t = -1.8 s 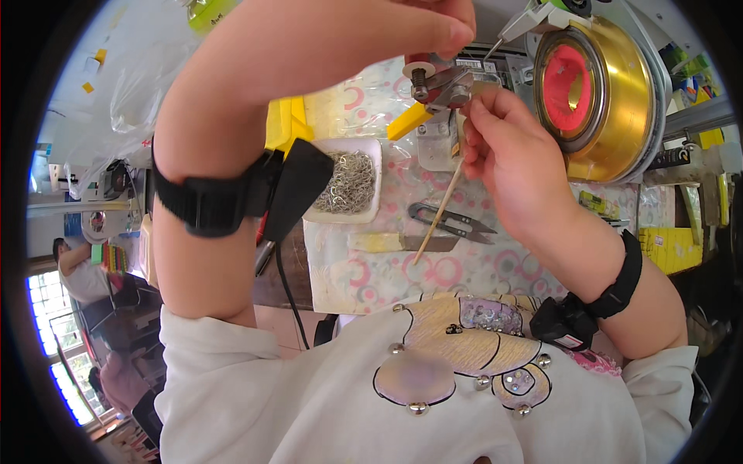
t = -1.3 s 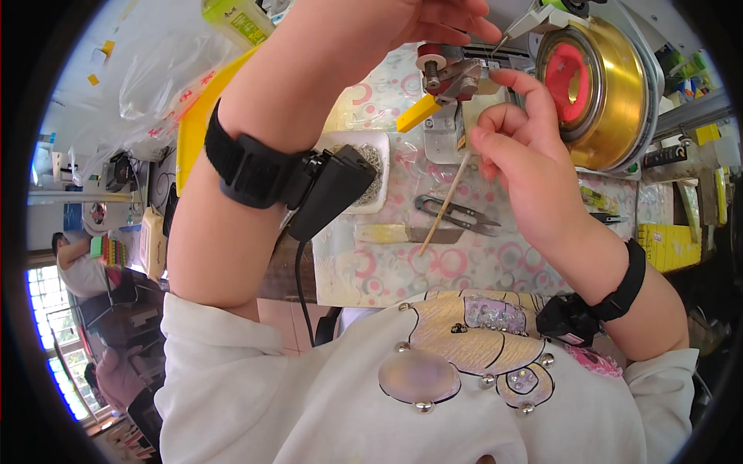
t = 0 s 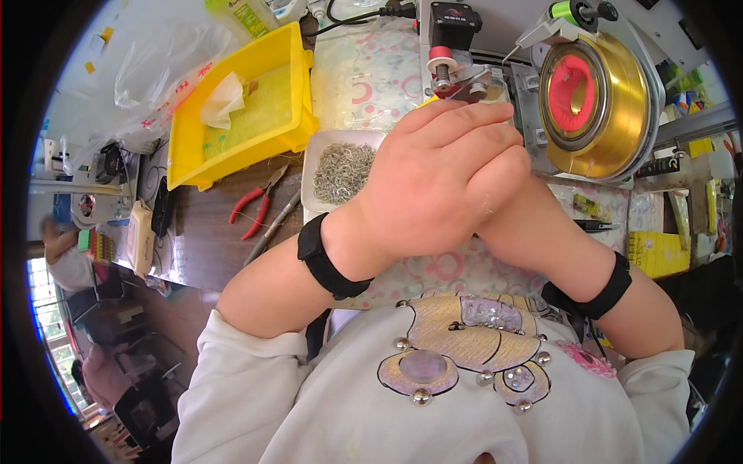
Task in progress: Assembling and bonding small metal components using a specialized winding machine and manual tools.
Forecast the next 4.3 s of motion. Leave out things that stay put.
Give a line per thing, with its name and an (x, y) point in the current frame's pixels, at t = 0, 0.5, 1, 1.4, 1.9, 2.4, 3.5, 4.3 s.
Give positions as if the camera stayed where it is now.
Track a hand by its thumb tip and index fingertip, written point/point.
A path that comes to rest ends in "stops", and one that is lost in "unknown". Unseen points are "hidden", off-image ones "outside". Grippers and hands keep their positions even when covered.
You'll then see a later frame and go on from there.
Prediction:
wooden stick swab with white tip: hidden hidden (558, 253) (577, 188) (585, 178) (580, 167) (580, 157) (574, 158)
left hand: (489, 183)/(506, 156) (483, 193)/(500, 169) (494, 183)/(507, 171) (500, 190)/(501, 177) (498, 190)/(506, 177) (476, 140)/(476, 123) (505, 179)/(522, 144) (424, 112)/(441, 95)
right hand: (465, 213)/(445, 195) (460, 208)/(445, 190) (540, 216)/(535, 199) (581, 227)/(573, 198) (589, 228)/(586, 187) (593, 223)/(582, 178) (596, 216)/(582, 171) (595, 216)/(580, 171)

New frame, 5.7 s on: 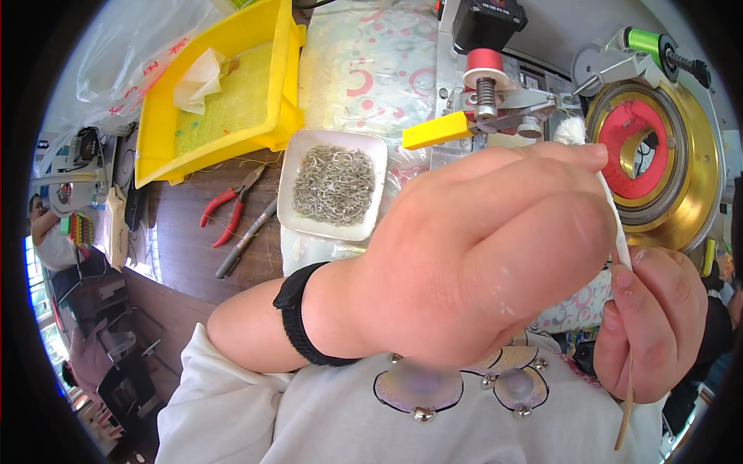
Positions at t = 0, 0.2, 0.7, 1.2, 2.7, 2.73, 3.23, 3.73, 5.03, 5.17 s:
wooden stick swab with white tip: (625, 258) (625, 258) (626, 255) (598, 282) (503, 220) stops
left hand: (547, 267)/(586, 232) (545, 275)/(579, 240) (504, 250)/(536, 236) (494, 243)/(528, 239) (459, 208)/(490, 214) (457, 208)/(489, 212) (462, 201)/(487, 205) (466, 190)/(486, 198) stops
right hand: (616, 311)/(623, 268) (618, 308)/(626, 264) (620, 316)/(624, 268) (582, 309)/(584, 277) (644, 225)/(671, 185) (645, 226)/(673, 187) (705, 222)/(735, 205) (692, 238)/(726, 220) (674, 213)/(691, 202) (671, 208)/(692, 201)

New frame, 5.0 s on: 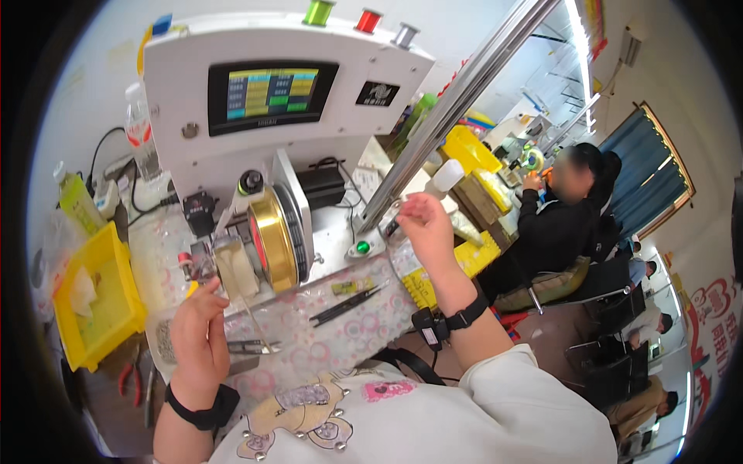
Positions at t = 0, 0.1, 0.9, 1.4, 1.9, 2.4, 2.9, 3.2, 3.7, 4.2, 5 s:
left hand: (214, 314)/(221, 310) (212, 315)/(219, 311) (209, 323)/(218, 323) (212, 324)/(218, 324) (213, 323)/(219, 319) (228, 316)/(229, 311) (230, 314)/(230, 309) (232, 316)/(230, 312) (231, 314)/(230, 309) (232, 314)/(230, 309) (223, 310)/(222, 307)
right hand: (399, 219)/(407, 200) (394, 219)/(409, 198) (386, 212)/(418, 198) (385, 212)/(418, 199) (380, 233)/(409, 206) (374, 278)/(371, 247) (376, 283)/(377, 245) (375, 280)/(376, 243) (375, 272)/(374, 238) (376, 266)/(378, 232) (389, 319)/(384, 289)

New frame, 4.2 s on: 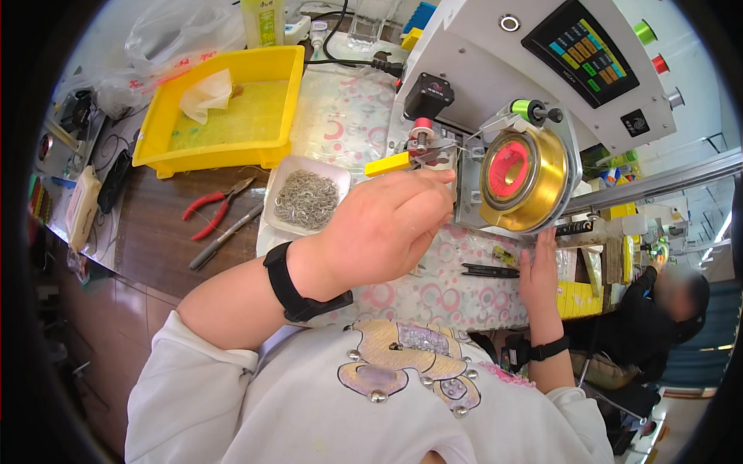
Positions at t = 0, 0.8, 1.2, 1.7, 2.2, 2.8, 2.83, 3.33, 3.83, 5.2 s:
left hand: (432, 211)/(444, 206) (432, 202)/(444, 199) (397, 88)/(405, 99) (375, 102)/(382, 115) (382, 102)/(392, 117) (386, 101)/(397, 114) stops
right hand: (531, 251)/(552, 224) (506, 303)/(520, 275) (505, 304)/(517, 277) (505, 305)/(516, 278) (504, 306)/(514, 282) unknown

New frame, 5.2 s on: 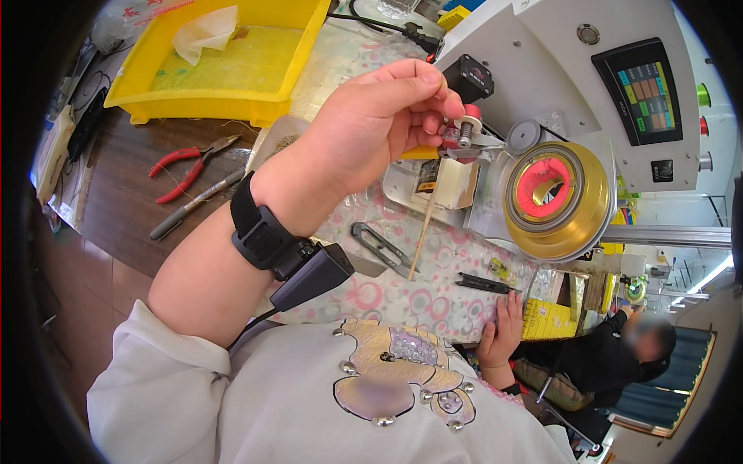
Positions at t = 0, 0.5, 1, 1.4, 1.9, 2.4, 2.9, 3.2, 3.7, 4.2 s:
left hand: (435, 76)/(442, 94) (433, 74)/(439, 94) (432, 71)/(435, 97) (432, 69)/(437, 96) (430, 70)/(432, 96) (418, 58)/(435, 74) (432, 134)/(439, 115) (431, 132)/(434, 117) (425, 114)/(430, 112) (459, 222)/(483, 219)

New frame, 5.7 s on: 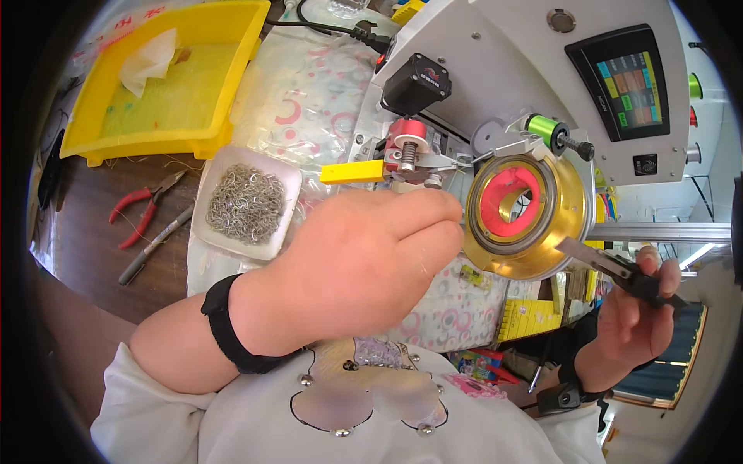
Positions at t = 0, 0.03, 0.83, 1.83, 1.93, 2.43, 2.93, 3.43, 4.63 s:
black-handled blade cutter: (627, 276) (634, 272) (562, 177) (537, 169) (538, 169) (536, 161) (535, 158) (452, 315) hidden
left hand: (417, 244)/(438, 237) (418, 245)/(438, 238) (415, 258)/(442, 246) (417, 256)/(441, 244) (417, 256)/(442, 244) (421, 250)/(444, 241) (427, 269)/(452, 258) (417, 246)/(436, 243) (345, 190)/(327, 156)
right hand: (658, 301)/(654, 284) (666, 298)/(666, 275) (589, 187)/(589, 149) (552, 179)/(575, 141) (542, 179)/(565, 145) (546, 170)/(554, 134) (546, 165)/(557, 128) (468, 324)/(473, 315) (422, 156)/(415, 156)

